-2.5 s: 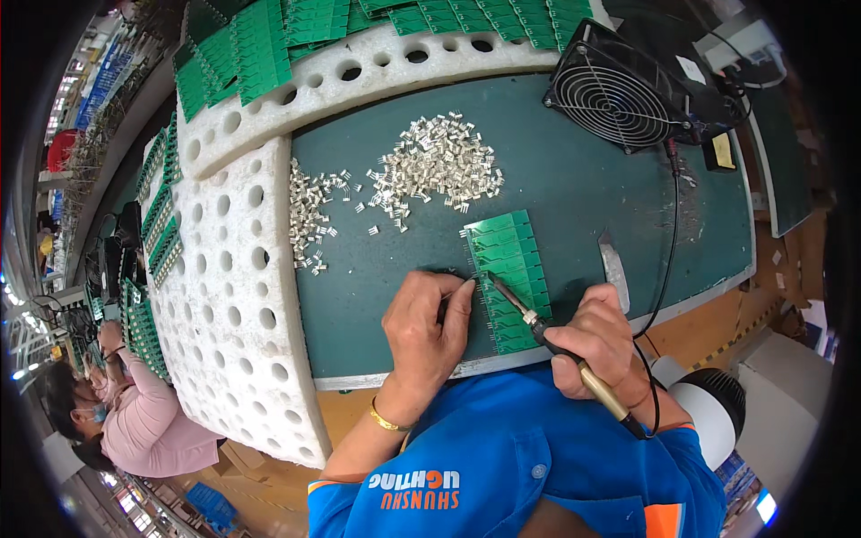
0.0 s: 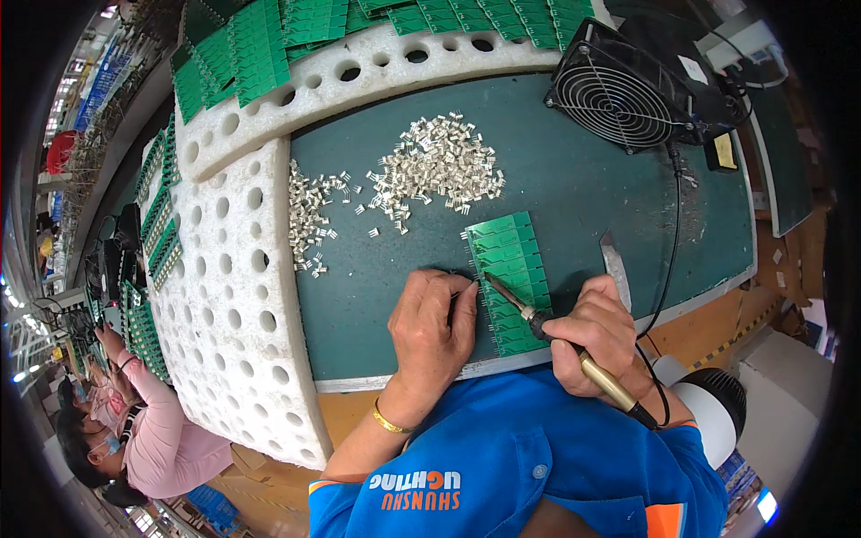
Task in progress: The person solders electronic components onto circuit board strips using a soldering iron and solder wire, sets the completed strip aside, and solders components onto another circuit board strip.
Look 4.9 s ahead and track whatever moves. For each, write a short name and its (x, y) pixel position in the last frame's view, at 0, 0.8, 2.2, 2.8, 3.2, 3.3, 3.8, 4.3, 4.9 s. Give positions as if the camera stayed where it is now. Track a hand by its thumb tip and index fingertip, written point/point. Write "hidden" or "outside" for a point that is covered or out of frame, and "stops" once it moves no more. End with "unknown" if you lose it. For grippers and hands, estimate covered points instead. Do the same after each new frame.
soldering iron with gold and black handle: (565, 343) (560, 353) (568, 354) (565, 354) (563, 356) (563, 357) (559, 358) (559, 361) (558, 369)
right hand: (551, 334)/(551, 326) (543, 347)/(546, 335) (551, 345)/(553, 335) (550, 345)/(553, 336) (549, 346)/(550, 337) (548, 346)/(549, 338) (548, 348)/(548, 340) (548, 352)/(548, 343) (542, 360)/(545, 347)

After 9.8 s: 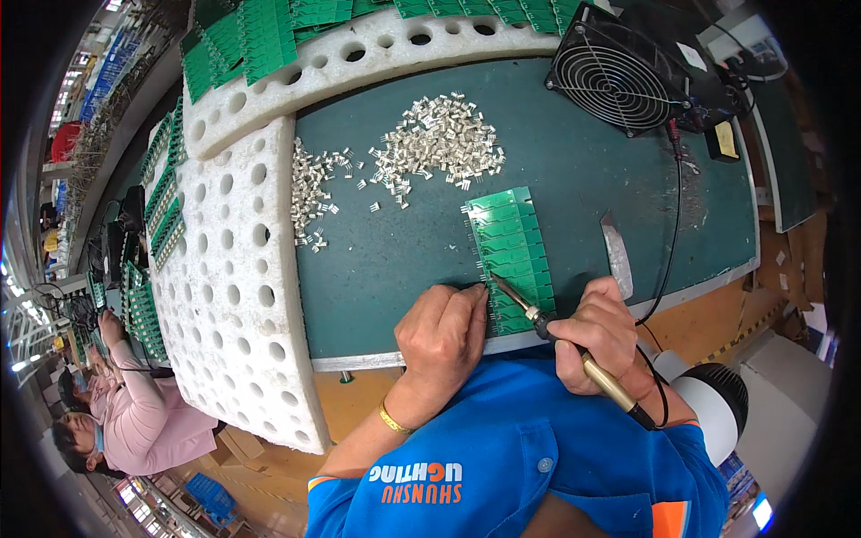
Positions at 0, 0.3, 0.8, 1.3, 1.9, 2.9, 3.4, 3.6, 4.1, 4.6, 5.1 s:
soldering iron with gold and black handle: (568, 344) (568, 344) (567, 345) (565, 350) (564, 357) (569, 356) (570, 348) (572, 340) (581, 308) (571, 306) (553, 355)
thin silver solder wire: (487, 283) (487, 282) (487, 283) (488, 285) (488, 286) (483, 288) (454, 292) (455, 291) (544, 325) (546, 329) (515, 371)
right hand: (554, 334)/(555, 328) (554, 334)/(555, 328) (554, 337)/(556, 328) (553, 342)/(553, 332) (546, 349)/(550, 336) (554, 352)/(558, 339) (553, 349)/(559, 330) (550, 350)/(560, 322) (541, 331)/(560, 307) (541, 330)/(551, 315) (529, 364)/(529, 362)

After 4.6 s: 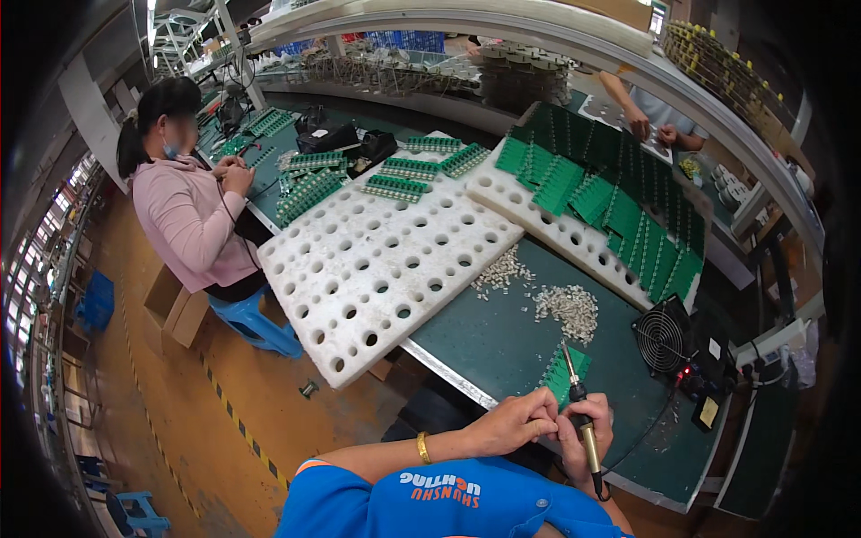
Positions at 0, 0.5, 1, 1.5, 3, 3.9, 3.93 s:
soldering iron with gold and black handle: (581, 410) (562, 422) (568, 435) (578, 451) (581, 434) (561, 443) (561, 444)
thin silver solder wire: (556, 421) (526, 430) (514, 439) (533, 463) (526, 386) (526, 396) (526, 396)
left hand: (552, 424)/(549, 415) (511, 431)/(510, 430) (492, 437)/(490, 437) (517, 470)/(513, 463) (512, 390)/(511, 388) (513, 400)/(507, 399) (513, 400)/(507, 399)
right hand: (555, 418)/(571, 406) (540, 426)/(552, 414) (538, 435)/(557, 427) (548, 457)/(568, 446) (576, 437)/(578, 428) (551, 441)/(561, 431) (550, 442)/(560, 430)

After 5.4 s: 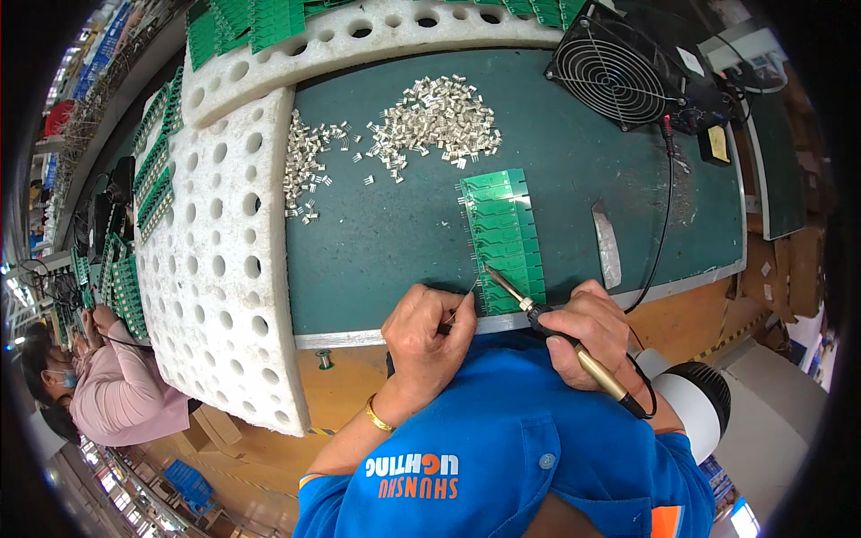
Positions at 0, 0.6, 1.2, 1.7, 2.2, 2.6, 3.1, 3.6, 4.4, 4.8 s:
soldering iron with gold and black handle: (561, 336) (560, 336) (557, 343) (560, 349) (559, 349) (562, 345) (560, 339) (559, 339) (564, 339) (584, 338)
thin silver solder wire: (476, 281) (477, 282) (477, 286) (477, 287) (476, 287) (474, 286) (473, 285) (475, 281) (463, 285) (456, 287)
right hand: (541, 335)/(546, 319) (540, 339)/(547, 321) (534, 350)/(543, 327) (532, 356)/(542, 329) (531, 358)/(541, 330) (540, 354)/(549, 329) (540, 342)/(546, 323) (540, 340)/(545, 322) (547, 339)/(550, 322) (566, 332)/(571, 316)

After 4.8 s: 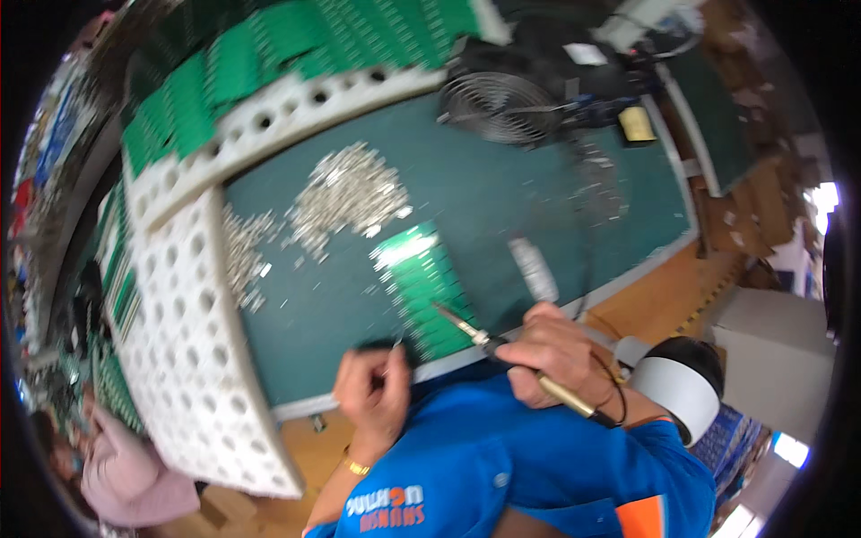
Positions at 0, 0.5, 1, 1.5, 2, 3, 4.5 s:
soldering iron with gold and black handle: (522, 364) (697, 142) (709, 182) (510, 365) (506, 362) (502, 367) (513, 362)
left hand: (394, 347)/(389, 362) (393, 346)/(387, 365) (405, 347)/(401, 357) stops
right hand: (504, 362)/(503, 347) (696, 123)/(696, 112) (714, 178)/(706, 156) (497, 368)/(497, 353) (492, 364)/(490, 351) (490, 366)/(484, 355) (499, 359)/(493, 353)

